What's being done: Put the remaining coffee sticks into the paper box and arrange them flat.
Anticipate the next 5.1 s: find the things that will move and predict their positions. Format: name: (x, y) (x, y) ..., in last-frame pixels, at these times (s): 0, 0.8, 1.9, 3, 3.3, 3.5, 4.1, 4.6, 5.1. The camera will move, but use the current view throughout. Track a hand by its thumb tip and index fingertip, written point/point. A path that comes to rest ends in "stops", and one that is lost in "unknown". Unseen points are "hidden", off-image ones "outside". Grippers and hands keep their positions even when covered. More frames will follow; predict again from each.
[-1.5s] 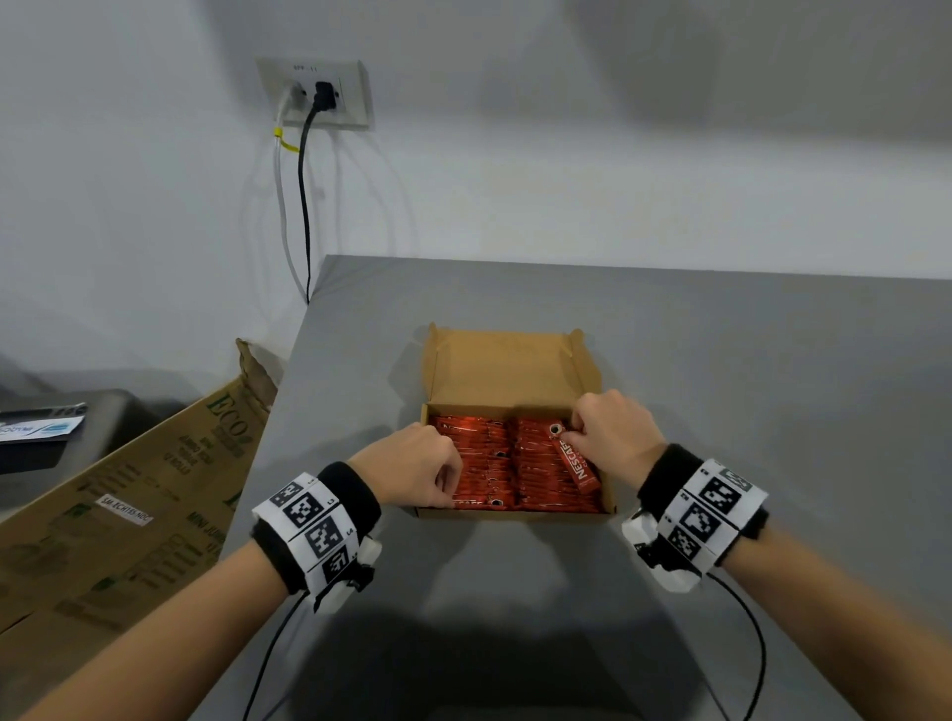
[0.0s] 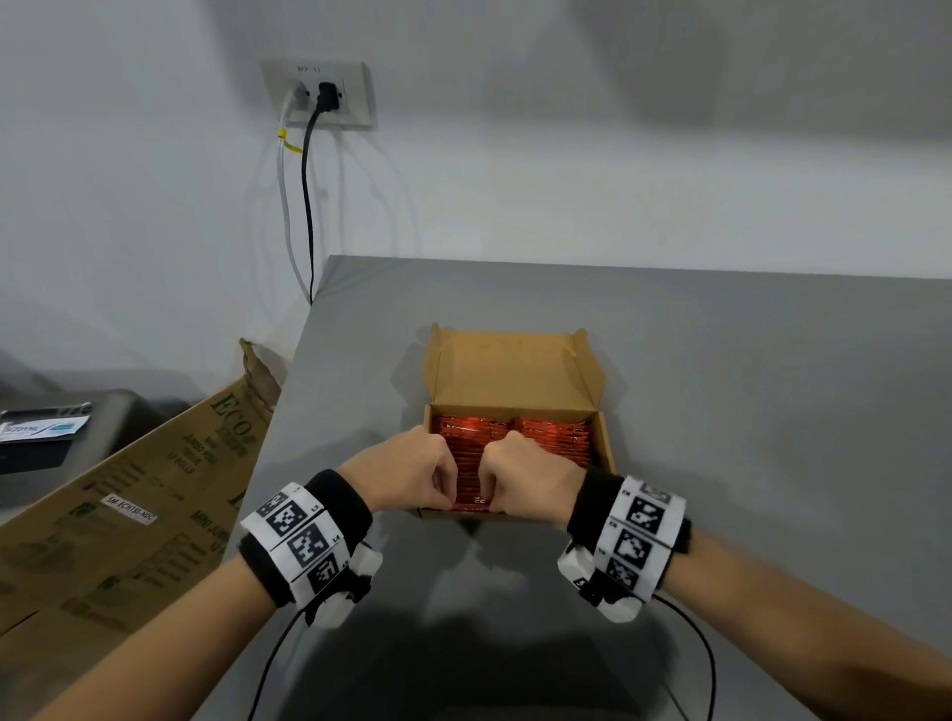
left hand: (449, 501)/(452, 502) (461, 507)/(456, 509) (479, 513)/(494, 501) (475, 510)/(477, 515) (460, 518)/(462, 524) (468, 510)/(475, 511) (450, 504)/(444, 513) (480, 520)/(481, 450) (474, 519)/(456, 483)
right hand: (493, 496)/(487, 495) (505, 511)/(504, 509) (544, 506)/(534, 481) (499, 513)/(486, 500) (510, 512)/(494, 507) (504, 505)/(490, 501) (508, 506)/(510, 507) (524, 492)/(523, 476) (527, 518)/(539, 490)

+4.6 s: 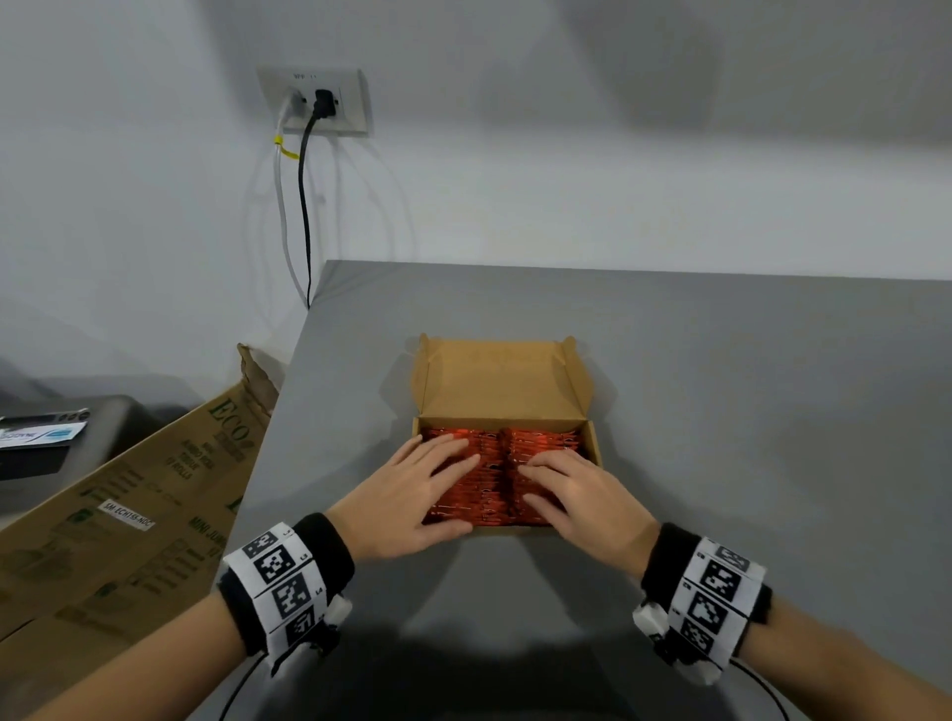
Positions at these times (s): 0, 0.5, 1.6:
open brown paper box of coffee sticks: (504, 450) (504, 450) (507, 379)
left hand: (477, 524)/(478, 453) (471, 522)/(454, 486) (452, 441)/(446, 399)
right hand: (520, 495)/(520, 479) (525, 521)/(537, 492) (556, 439)/(589, 371)

